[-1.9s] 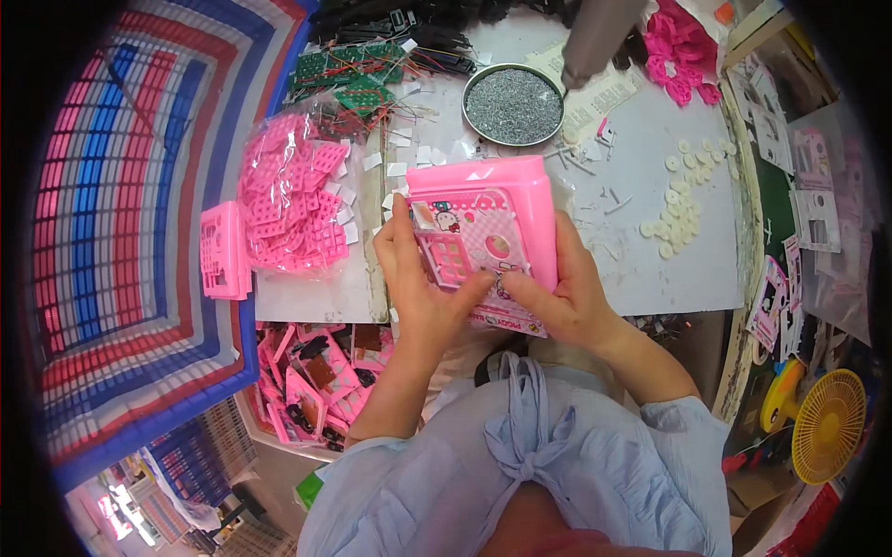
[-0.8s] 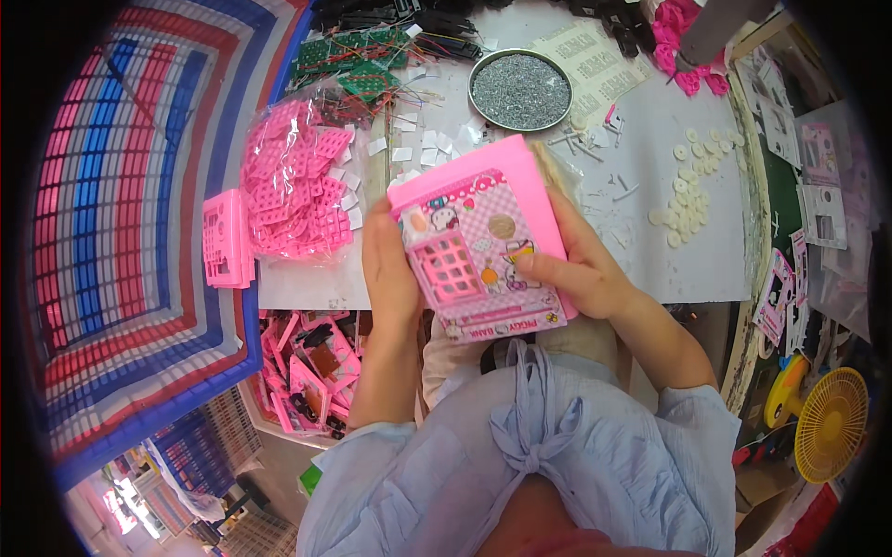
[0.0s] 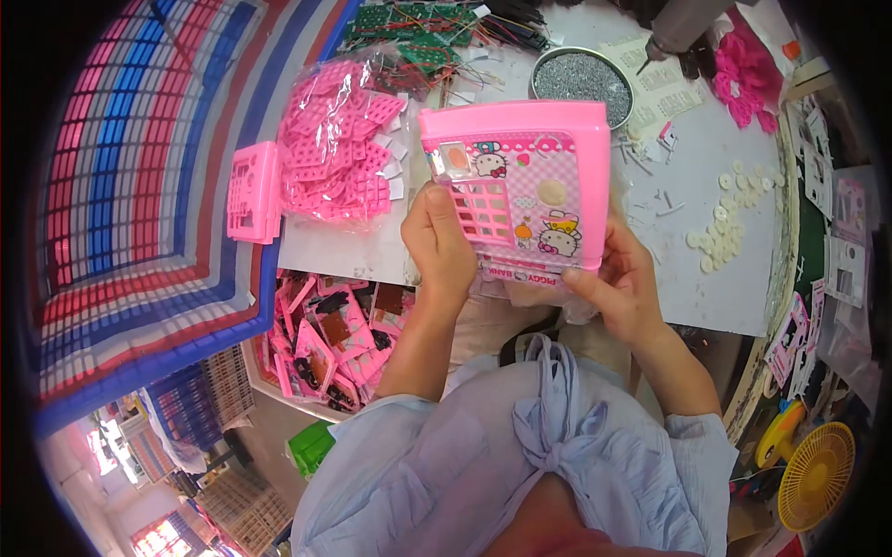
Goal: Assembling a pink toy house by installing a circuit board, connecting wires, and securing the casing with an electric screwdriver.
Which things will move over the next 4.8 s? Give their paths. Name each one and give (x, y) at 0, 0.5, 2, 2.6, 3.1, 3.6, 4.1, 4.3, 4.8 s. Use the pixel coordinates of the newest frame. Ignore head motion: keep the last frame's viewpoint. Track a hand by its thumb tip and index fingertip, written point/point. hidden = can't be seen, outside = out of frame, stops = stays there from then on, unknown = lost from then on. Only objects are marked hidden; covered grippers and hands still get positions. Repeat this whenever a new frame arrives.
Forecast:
pink toy front panel casing: (519, 192) (566, 229) (553, 211) stops
small white plastic disc: hidden hidden (587, 287) (584, 265) (582, 246) (579, 227) stops
gray electric screwdriver: (686, 21) (686, 21) (686, 21) (686, 21) (686, 21) (691, 42) (746, 225) (737, 224) (695, 203)
left hand: (431, 186)/(462, 206) (488, 260)/(512, 243) (582, 305)/(586, 309) (553, 265)/(558, 237) (565, 115)/(559, 108) (588, 110)/(577, 106) (575, 250)/(585, 238) (577, 251)/(584, 236) (577, 261)/(574, 242)
right hand: (570, 276)/(573, 216) (624, 222)/(595, 179) (595, 284)/(599, 273) (583, 217)/(587, 207) (585, 217)/(588, 196) (699, 8)/outside (709, 249)/(694, 184) (684, 240)/(674, 186) (605, 206)/(622, 186)

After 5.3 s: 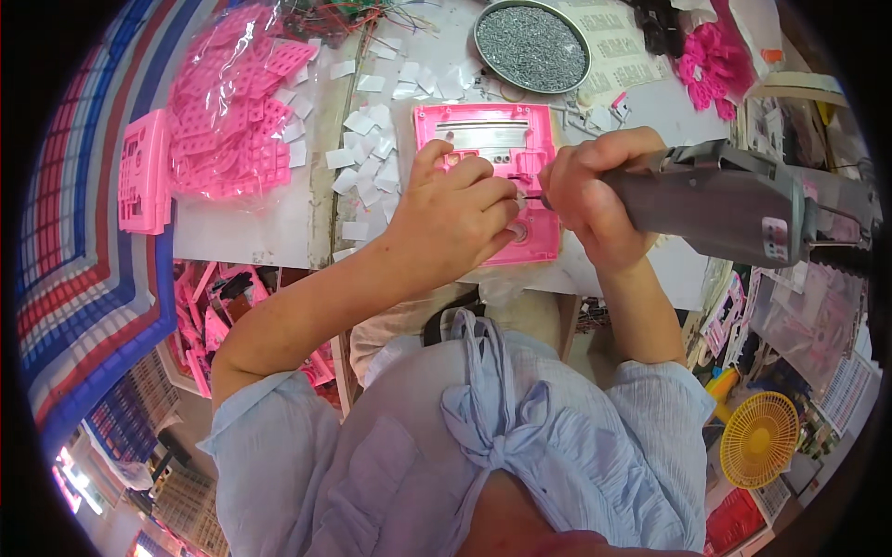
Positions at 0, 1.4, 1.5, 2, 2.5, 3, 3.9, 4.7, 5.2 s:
gray electric screwdriver: (690, 202) (785, 125) (786, 125) hidden hidden hidden hidden hidden hidden
pink keypad button sheet: hidden hidden hidden (321, 71) (420, 314) (466, 180) hidden (461, 186) (461, 186)
brown-backed circuit board with wires: hidden outside outside outside outside outside outside (425, 12) (398, 93)
left hand: (506, 234)/(507, 211) (308, 55)/(293, 50) (301, 61)/(286, 55) (286, 77)/(306, 73) (350, 249)/(354, 266) (438, 245)/(443, 211) outside (383, 29)/(401, 12) (342, 134)/(326, 109)
right hand: (592, 193)/(599, 157) (718, 98)/(715, 79) (715, 93)/(712, 75) (737, 118)/(779, 115) (438, 271)/(423, 251) (475, 170)/(481, 150) (454, 282)/(436, 177) (507, 42)/(433, 69) (443, 151)/(424, 105)

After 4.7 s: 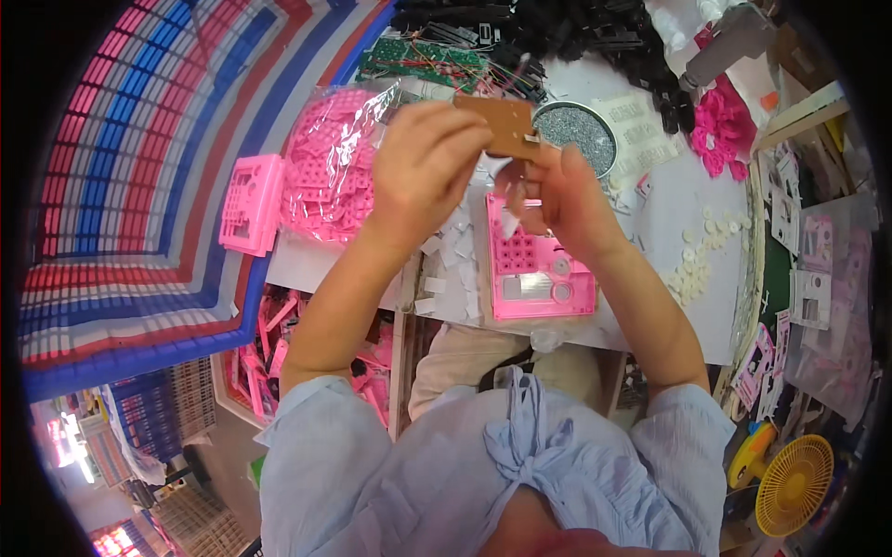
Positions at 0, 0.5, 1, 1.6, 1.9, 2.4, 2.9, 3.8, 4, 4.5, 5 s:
brown-backed circuit board with wires: (495, 128) (479, 181) (484, 199) (477, 241) (542, 319) (540, 323) (531, 246) (529, 248) (532, 245) (525, 248) (520, 250)
left hand: (469, 136)/(482, 128) (441, 205)/(430, 187) (459, 215)/(488, 199) (461, 260)/(475, 246) (513, 325)/(534, 314) (522, 345)/(534, 324) (516, 364)/(512, 288) (474, 284)/(471, 274) (469, 284)/(467, 275) (484, 289)/(483, 271) (507, 316)/(513, 273)
right hand: (546, 147)/(500, 165) (507, 221)/(495, 191) (517, 249)/(504, 235) (664, 299)/(647, 304) (696, 371)/(688, 293) (559, 314)/(543, 284) (528, 236)/(520, 220) (529, 238)/(520, 221) (530, 233)/(520, 216) (523, 241)/(510, 215) (536, 291)/(523, 251)

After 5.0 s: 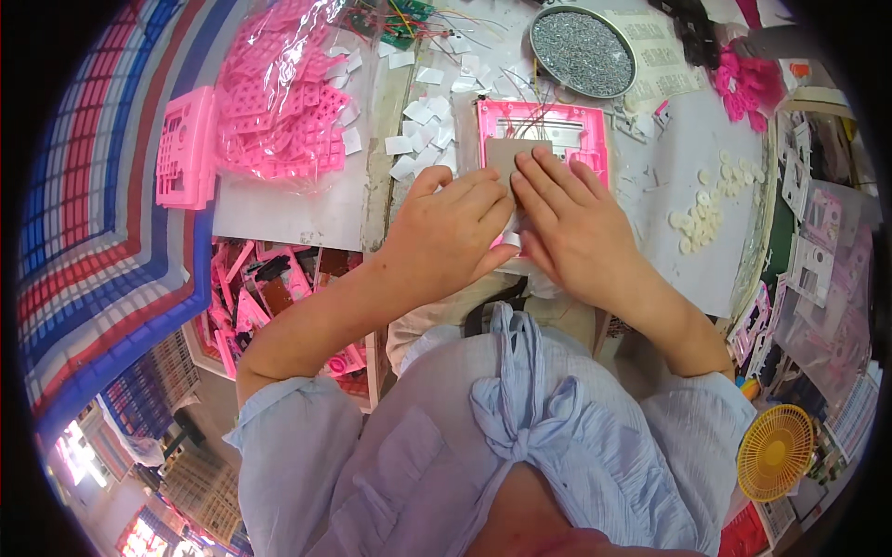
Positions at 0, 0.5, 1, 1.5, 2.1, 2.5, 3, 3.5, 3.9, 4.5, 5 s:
gray electric screwdriver: (783, 42) (783, 42) (809, 101) (793, 256) (719, 133) (678, 141) (771, 214) (790, 223) (740, 170) (670, 222) (726, 200)
left hand: (499, 253)/(508, 203) (583, 56)/(575, 43) (596, 70)/(585, 65) (548, 213)/(555, 206) (511, 200)/(509, 194) (514, 200)/(509, 196) (562, 200)/(560, 191) (583, 188)/(588, 179) (568, 40)/(564, 37) (578, 39)/(562, 41) (519, 224)/(506, 216)

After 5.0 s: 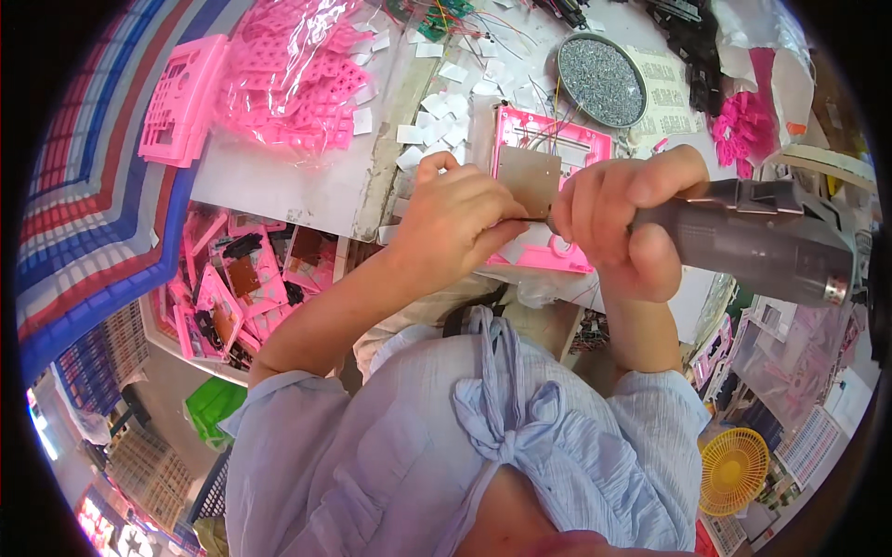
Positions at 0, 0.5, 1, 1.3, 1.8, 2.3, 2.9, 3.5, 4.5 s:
gray electric screwdriver: (725, 237) (691, 145) (641, 107) (797, 116) stops
left hand: (519, 230)/(509, 220) (516, 264)/(502, 236) (507, 228)/(501, 216) (515, 203)/(503, 199) (511, 220)/(505, 205) (516, 213)/(521, 205) (517, 224)/(515, 212) (517, 220)/(519, 214) (509, 221)/(515, 212)
right hand: (663, 250)/(649, 180) (580, 126)/(587, 103) (518, 125)/(540, 107) (534, 197)/(524, 135) (538, 210)/(538, 202) (550, 212)/(551, 210) stops

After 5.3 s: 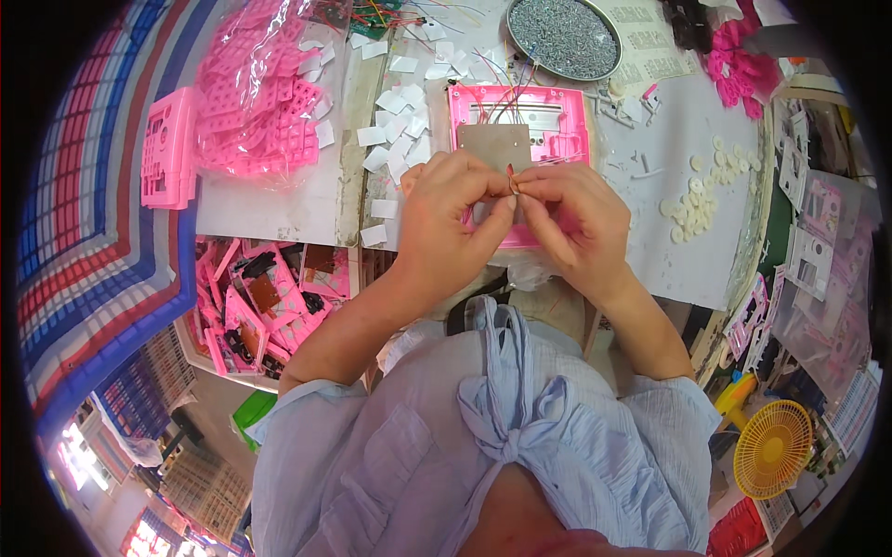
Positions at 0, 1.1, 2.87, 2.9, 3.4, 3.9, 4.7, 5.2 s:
left hand: (497, 198)/(500, 188) (489, 204)/(494, 188) (547, 232)/(553, 206) (547, 232)/(554, 205) (531, 249)/(544, 235) (517, 264)/(561, 240) (507, 102)/(494, 91) (481, 109)/(478, 103)
right hand: (527, 202)/(528, 188) (520, 238)/(501, 220) (575, 238)/(574, 220) (579, 240)/(577, 223) (578, 246)/(574, 230) (589, 271)/(576, 246) (527, 115)/(530, 111) (512, 104)/(527, 95)

